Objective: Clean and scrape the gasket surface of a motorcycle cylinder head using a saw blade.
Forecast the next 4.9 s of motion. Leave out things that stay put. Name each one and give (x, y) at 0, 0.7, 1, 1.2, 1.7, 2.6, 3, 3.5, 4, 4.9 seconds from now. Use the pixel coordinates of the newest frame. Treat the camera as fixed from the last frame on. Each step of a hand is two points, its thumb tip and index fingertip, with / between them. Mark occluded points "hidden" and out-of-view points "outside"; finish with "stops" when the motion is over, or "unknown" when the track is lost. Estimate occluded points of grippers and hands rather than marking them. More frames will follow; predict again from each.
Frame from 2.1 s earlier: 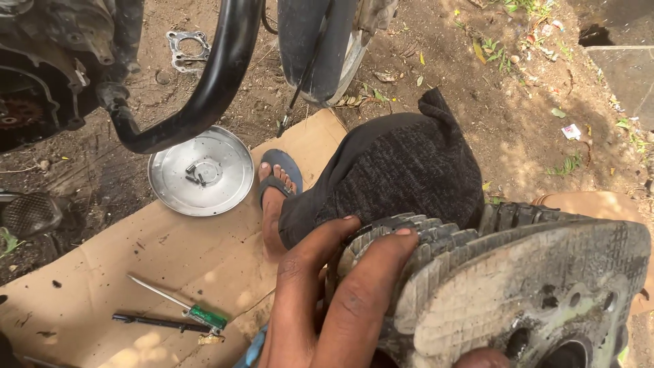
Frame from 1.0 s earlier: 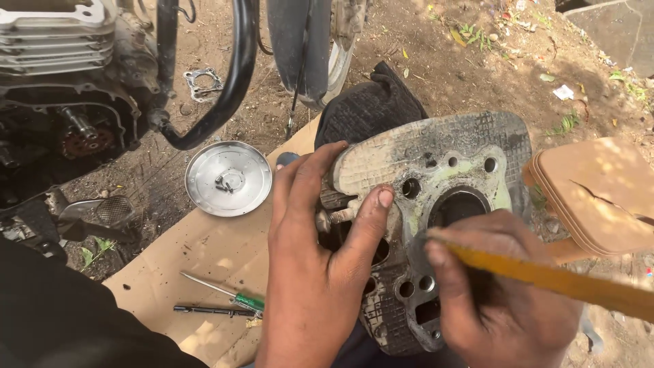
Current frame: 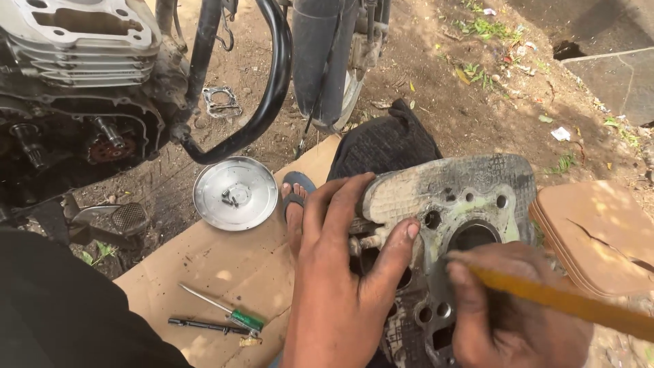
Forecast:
motorcycle cylinder head: (450, 254) (446, 258) (446, 255) (444, 257) (440, 256) (439, 252) (437, 252) (438, 256) (435, 257) (429, 258)
yellow saw blade: (562, 301) (569, 300) (559, 307) (563, 296) (572, 295) (576, 290) (586, 282) (587, 281) (581, 283) (583, 288)
left hand: (407, 232)/(367, 182) (405, 232)/(364, 183) (401, 231)/(361, 183) (403, 229)/(360, 180) (400, 226)/(358, 180) (401, 225)/(357, 178) (401, 225)/(359, 179) (401, 227)/(359, 179) (394, 223)/(352, 178) (391, 223)/(348, 179)
right hand: (455, 267)/(460, 262) (457, 258)/(459, 260) (446, 259)/(451, 257) (451, 254)/(457, 253) (451, 254)/(454, 251) (455, 250)/(460, 247) (453, 246)/(458, 244) (451, 246)/(458, 243) (443, 246)/(449, 244) (439, 246)/(446, 242)

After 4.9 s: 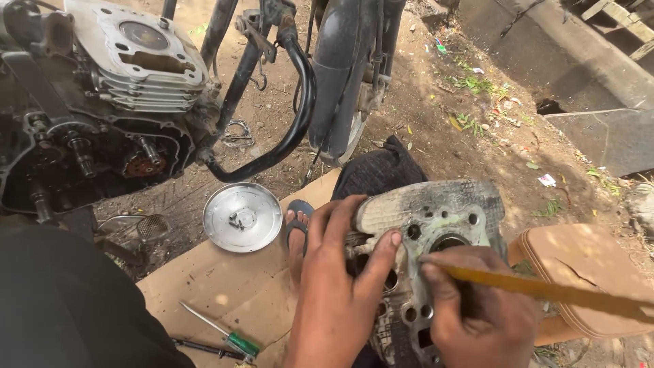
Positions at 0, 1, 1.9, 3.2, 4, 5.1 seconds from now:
yellow saw blade: (552, 291) (555, 265) (558, 285) (552, 278) (560, 277) (553, 273)

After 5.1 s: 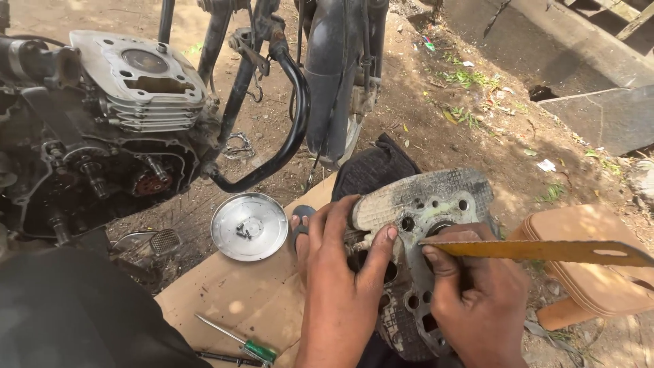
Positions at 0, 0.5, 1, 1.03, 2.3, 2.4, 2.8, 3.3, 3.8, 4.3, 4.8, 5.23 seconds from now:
motorcycle cylinder head: (421, 258) (422, 260) (424, 243) (424, 243) (421, 238) stops
yellow saw blade: (544, 250) (550, 219) (522, 208) (517, 211) (522, 190) (524, 180) (525, 179) (525, 178) (526, 184) (526, 181) (525, 182) (511, 182)
right hand: (431, 244)/(437, 243) (472, 236)/(468, 220) (443, 248)/(455, 229) (439, 253)/(452, 233) (450, 215)/(455, 206) (453, 209)/(460, 201) (449, 213)/(458, 204) (448, 221)/(452, 212) (442, 223)/(449, 214) (438, 222)/(443, 209) (439, 226)/(441, 218) (433, 233)/(434, 225)

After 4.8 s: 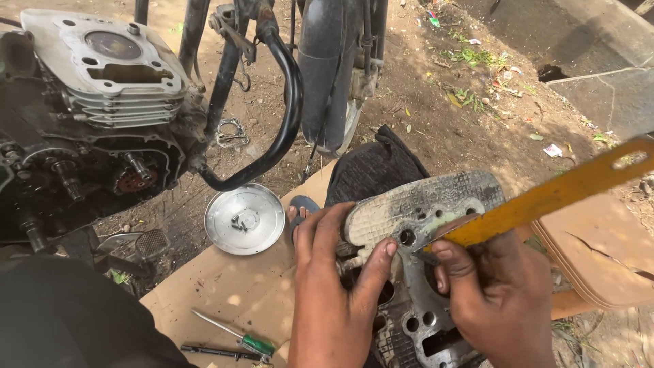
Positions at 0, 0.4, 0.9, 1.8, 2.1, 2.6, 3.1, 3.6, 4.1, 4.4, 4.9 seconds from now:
yellow saw blade: (544, 198) (528, 198) (538, 198) (541, 204) (539, 213) (537, 215) (532, 212) (525, 213) (528, 202) (532, 198) (526, 193)
right hand: (444, 245)/(446, 235) (437, 253)/(438, 244) (444, 242)/(446, 231) (447, 246)/(448, 235) (453, 246)/(456, 234) (447, 247)/(450, 236) (441, 253)/(445, 241) (434, 259)/(438, 248) (445, 250)/(444, 240) (451, 251)/(447, 244) (432, 249)/(429, 245)

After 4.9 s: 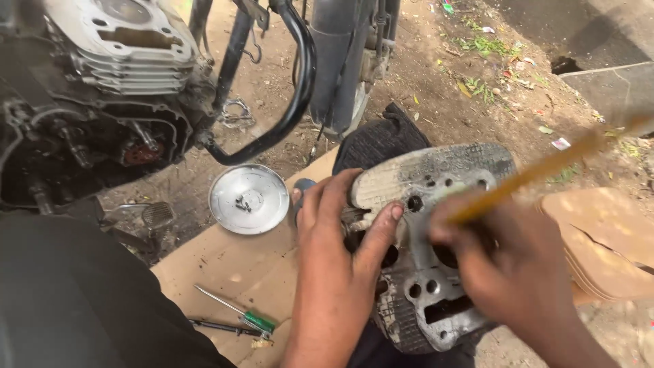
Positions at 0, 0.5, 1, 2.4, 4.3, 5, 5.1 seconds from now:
motorcycle cylinder head: (429, 239) (431, 239) (431, 242) (426, 246) (465, 241) (467, 262) (466, 267)
yellow saw blade: (547, 167) (537, 215) (545, 191) (625, 299) (345, 246) (356, 293) (356, 295)
dark cloth rag: hidden hidden hidden hidden hidden (548, 309) (569, 308)
left hand: (395, 209)/(356, 172) (397, 209)/(357, 172) (396, 213)/(357, 175) (361, 210)/(331, 177) (418, 266)/(354, 175) (357, 249)/(365, 196) (355, 250)/(364, 199)
right hand: (442, 223)/(439, 219) (442, 240)/(439, 241) (452, 232)/(443, 233) (578, 305)/(567, 298) (330, 364)/(336, 355) (514, 327)/(512, 302) (544, 309)/(535, 277)

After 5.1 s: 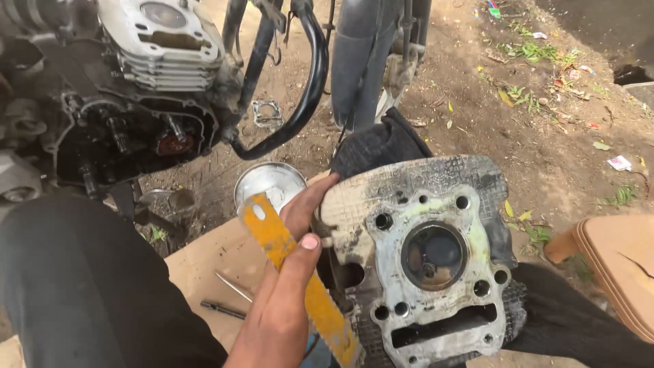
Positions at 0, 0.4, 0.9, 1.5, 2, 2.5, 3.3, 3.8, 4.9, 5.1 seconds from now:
motorcycle cylinder head: (419, 261) (398, 247) (381, 253) (392, 255) (395, 249) (396, 250) (405, 248) (401, 255) (406, 249) (411, 248)
yellow saw blade: (302, 280) (297, 279) (284, 279) (293, 278) (294, 276) (292, 282) (287, 290) (587, 306) (572, 317) (582, 325)
dark cloth rag: (572, 322) (420, 281) (491, 299) (482, 301) (476, 303) (472, 316) hidden hidden hidden hidden
left hand: (301, 234)/(325, 186) (301, 241)/(314, 185) (294, 248)/(307, 188) (301, 251)/(313, 189) (302, 240)/(316, 186) (299, 240)/(313, 185) (299, 240)/(310, 185) (354, 267)/(312, 184) (359, 249)/(313, 180) (352, 250)/(291, 176)
right hand: (544, 321)/(539, 287) (395, 266)/(400, 242) (424, 356)/(406, 339) (457, 315)/(448, 301) (432, 351)/(431, 336) (382, 366)/(386, 352) (318, 352)/(337, 302) (513, 302)/(524, 287) (474, 283)/(482, 283) (477, 289)/(487, 291)

